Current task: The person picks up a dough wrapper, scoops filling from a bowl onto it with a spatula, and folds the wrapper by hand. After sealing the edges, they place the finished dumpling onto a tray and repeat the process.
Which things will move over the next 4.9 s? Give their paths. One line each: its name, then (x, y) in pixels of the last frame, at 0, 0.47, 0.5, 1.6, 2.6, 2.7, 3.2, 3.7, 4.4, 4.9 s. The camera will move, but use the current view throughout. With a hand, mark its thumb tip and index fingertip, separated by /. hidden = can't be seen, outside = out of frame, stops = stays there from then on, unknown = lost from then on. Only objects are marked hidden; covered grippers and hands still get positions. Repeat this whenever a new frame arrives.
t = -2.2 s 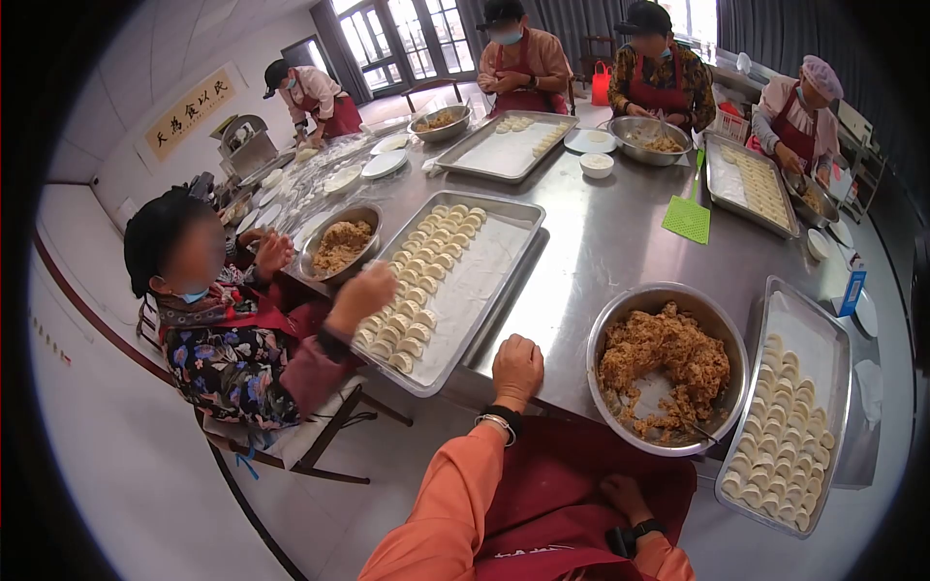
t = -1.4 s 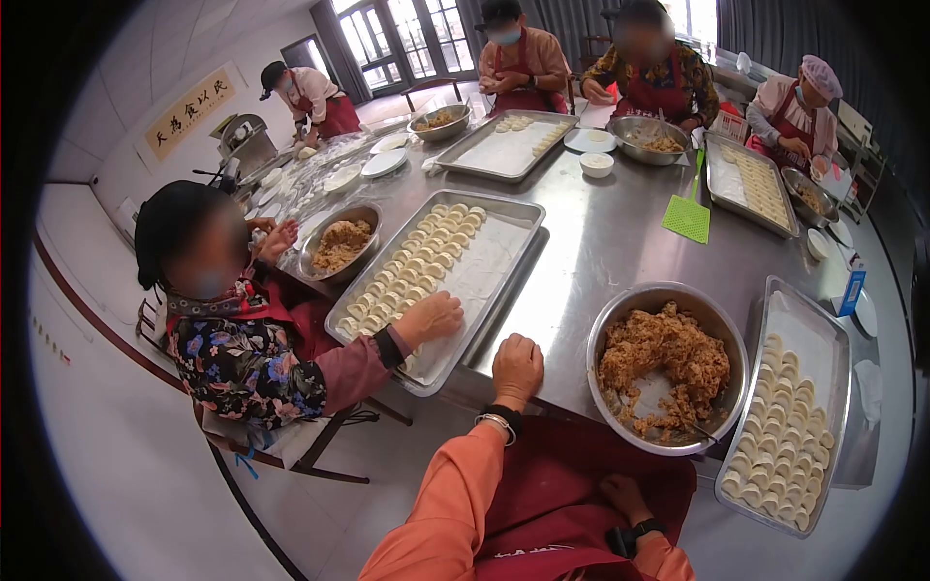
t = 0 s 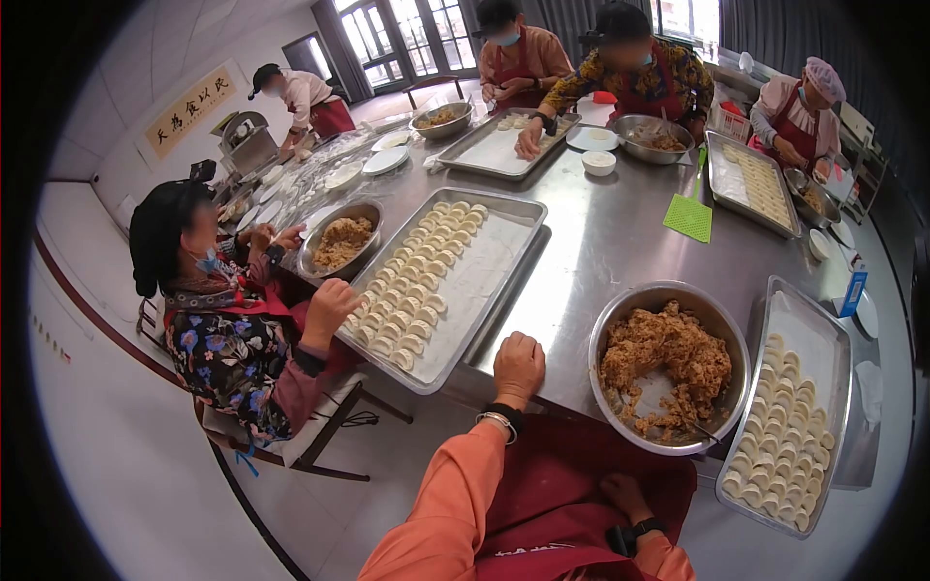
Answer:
round dough wrapper (dumpling): hidden hidden hidden hidden hidden hidden (553, 310) (558, 314) (560, 329) (549, 401)

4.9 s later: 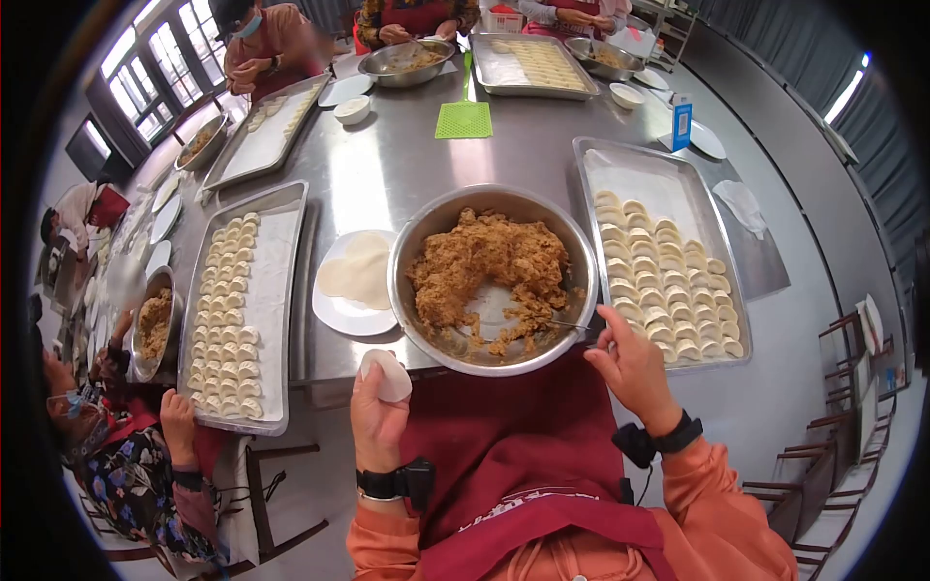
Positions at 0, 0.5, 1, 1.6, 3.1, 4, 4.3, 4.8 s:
round dough wrapper (dumpling): (387, 376) (418, 391) (422, 391) (420, 392) (423, 390) (452, 360) (457, 368) (474, 383)
flat metal filling spatula: (571, 327) (552, 303) (472, 301) (478, 307) (500, 336) (477, 359) (502, 359) (507, 372)
left hand: (372, 366)/(372, 351) (400, 381)/(406, 365) (401, 380)/(410, 364) (401, 384)/(409, 365) (398, 383)/(411, 364) (415, 354)/(439, 328) (420, 359)/(446, 334) (441, 367)/(469, 348)
right hand: (588, 354)/(603, 309) (574, 311)/(568, 310) (497, 306)/(492, 305) (502, 311)/(488, 305) (523, 336)/(508, 334) (536, 379)/(508, 360) (551, 371)/(535, 353) (557, 366)/(543, 355)

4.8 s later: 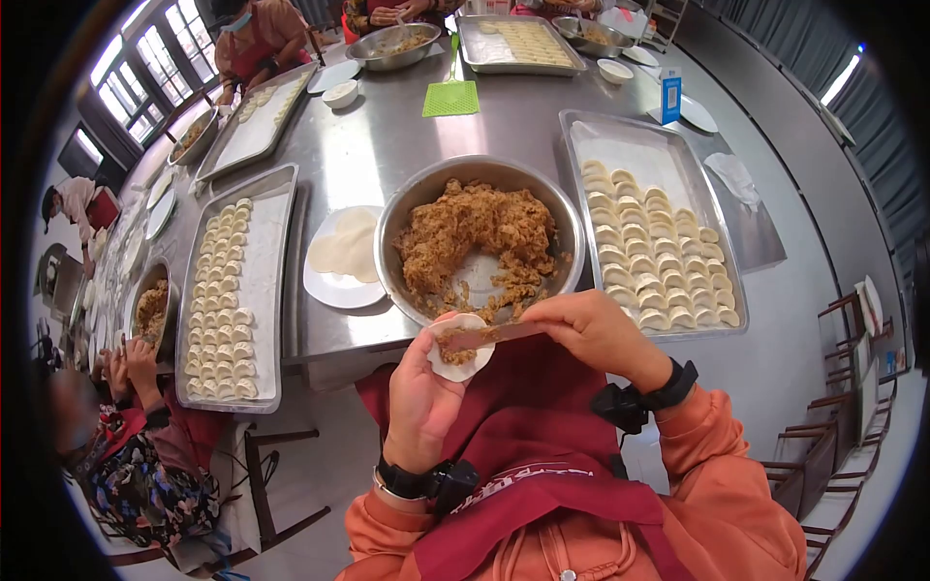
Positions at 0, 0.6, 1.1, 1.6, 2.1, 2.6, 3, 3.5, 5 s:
round dough wrapper (dumpling): (459, 347) (466, 352) (463, 355) (461, 352) (479, 358) (493, 370) (503, 377) (501, 387) (500, 406)
flat metal filling spatula: (491, 334) (503, 335) (528, 316) (542, 274) (557, 287) stops
left hand: (425, 330)/(453, 311) (435, 335)/(464, 318) (428, 337)/(458, 321) (426, 339)/(452, 321) (442, 340)/(473, 324) (512, 384)/(511, 339) (517, 391)/(522, 354) (505, 397)/(503, 370) (508, 411)/(500, 380)
right hand: (542, 326)/(528, 316) (546, 330)/(536, 323) (569, 314)/(560, 307) (562, 286)/(560, 286) (522, 372)/(517, 345) (502, 372)/(506, 359) (502, 378)/(509, 358) (500, 396)/(508, 370) (512, 406)/(520, 398)

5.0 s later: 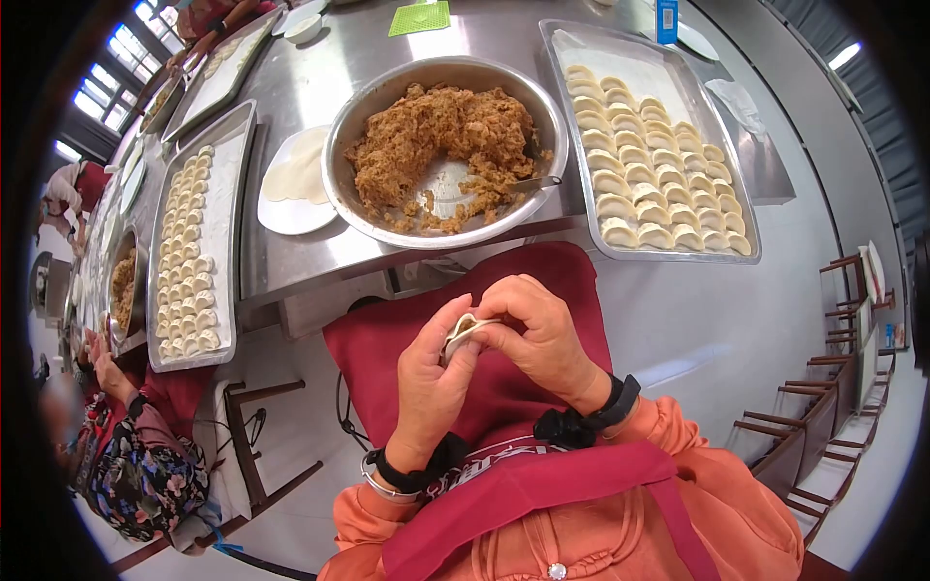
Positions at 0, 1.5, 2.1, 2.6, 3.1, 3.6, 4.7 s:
left hand: (476, 339)/(465, 299) (471, 342)/(460, 297) (466, 344)/(465, 302) (464, 340)/(453, 299) (464, 341)/(458, 298) (456, 331)/(454, 298) (452, 331)/(456, 300)
right hand: (480, 331)/(489, 321) (471, 333)/(476, 321) (468, 333)/(470, 322) (471, 326)/(476, 313) (465, 330)/(466, 318) (467, 327)/(475, 316) (458, 330)/(463, 320)

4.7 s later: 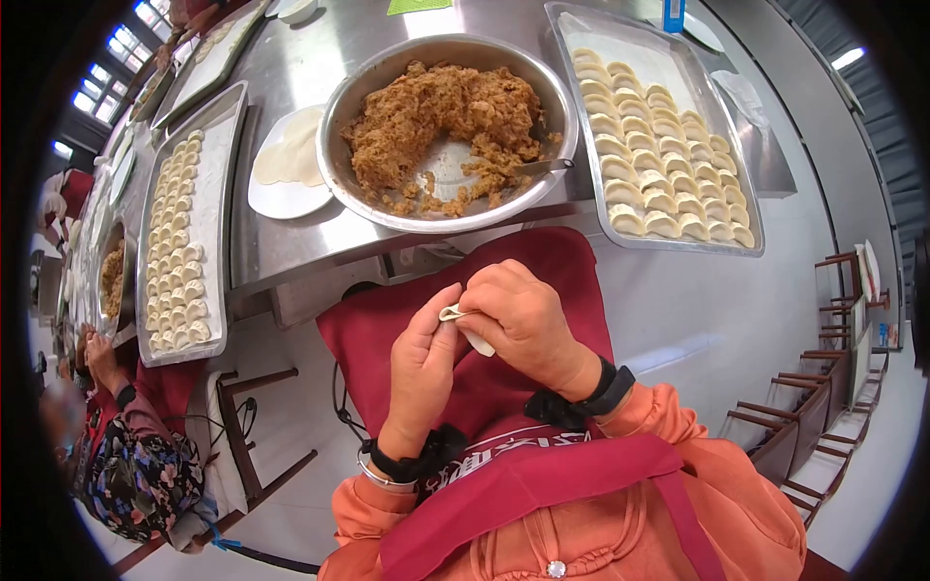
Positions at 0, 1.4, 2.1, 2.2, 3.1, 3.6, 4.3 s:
round dough wrapper (dumpling): (466, 325) (467, 330) (473, 345) (474, 345) (469, 331) (467, 323) (479, 314)
left hand: (456, 320)/(459, 287) (468, 338)/(452, 277) (473, 337)/(452, 273) (474, 336)/(452, 273) (475, 330)/(475, 301) (471, 328)/(471, 290) (462, 331)/(479, 283)
right hand: (463, 319)/(469, 308) (458, 325)/(465, 313) (458, 336)/(464, 326) (457, 336)/(462, 324) (462, 330)/(458, 322) (469, 328)/(458, 309) (487, 325)/(478, 282)

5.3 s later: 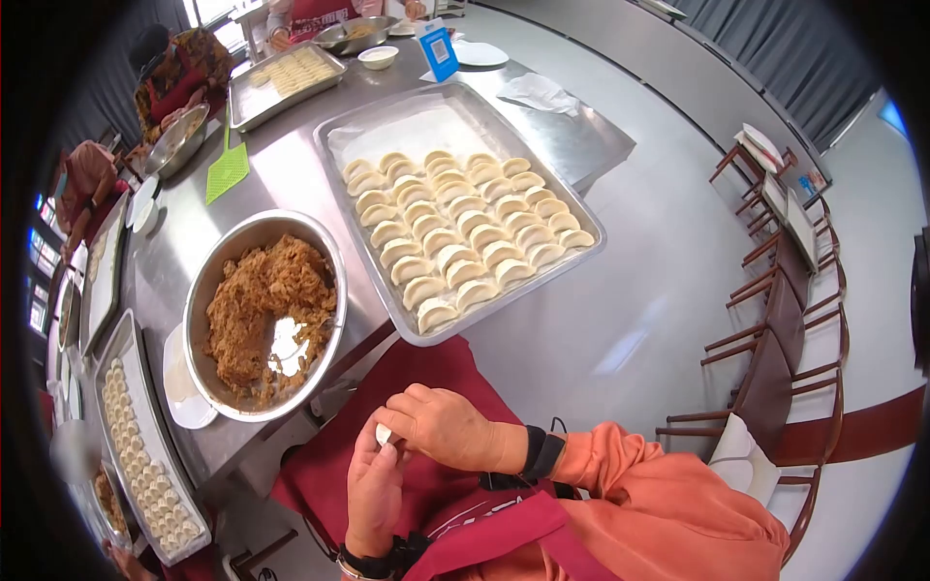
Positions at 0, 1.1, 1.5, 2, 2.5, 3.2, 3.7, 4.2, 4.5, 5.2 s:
round dough wrapper (dumpling): (385, 433) (453, 134) (430, 140) (429, 151) (421, 146) stops
flat metal filling spatula: (302, 386) (302, 386) (302, 386) (302, 386) (302, 386) (302, 386) (302, 386) (265, 356) (263, 353) (257, 382)
round dough wrapper: hidden hidden hidden hidden hidden (193, 382) (181, 402) (231, 455) (258, 463) (277, 465)
left hand: (386, 446)/(386, 408) (349, 435)/(349, 418) (338, 446)/(339, 435) (326, 447)/(327, 437) (239, 451)/(240, 443) (194, 386)/(195, 391) (165, 408)/(170, 392) (212, 462)/(208, 442) (240, 467)/(239, 445) (259, 468)/(259, 443)
right hand: (404, 437)/(385, 415) (449, 145)/(448, 130) (430, 145)/(425, 134) (434, 142)/(423, 143) (425, 138)/(416, 129) (426, 388)/(404, 375) (415, 381)/(392, 366) (332, 342)/(319, 317) (315, 325)/(315, 322) (304, 343)/(301, 341)

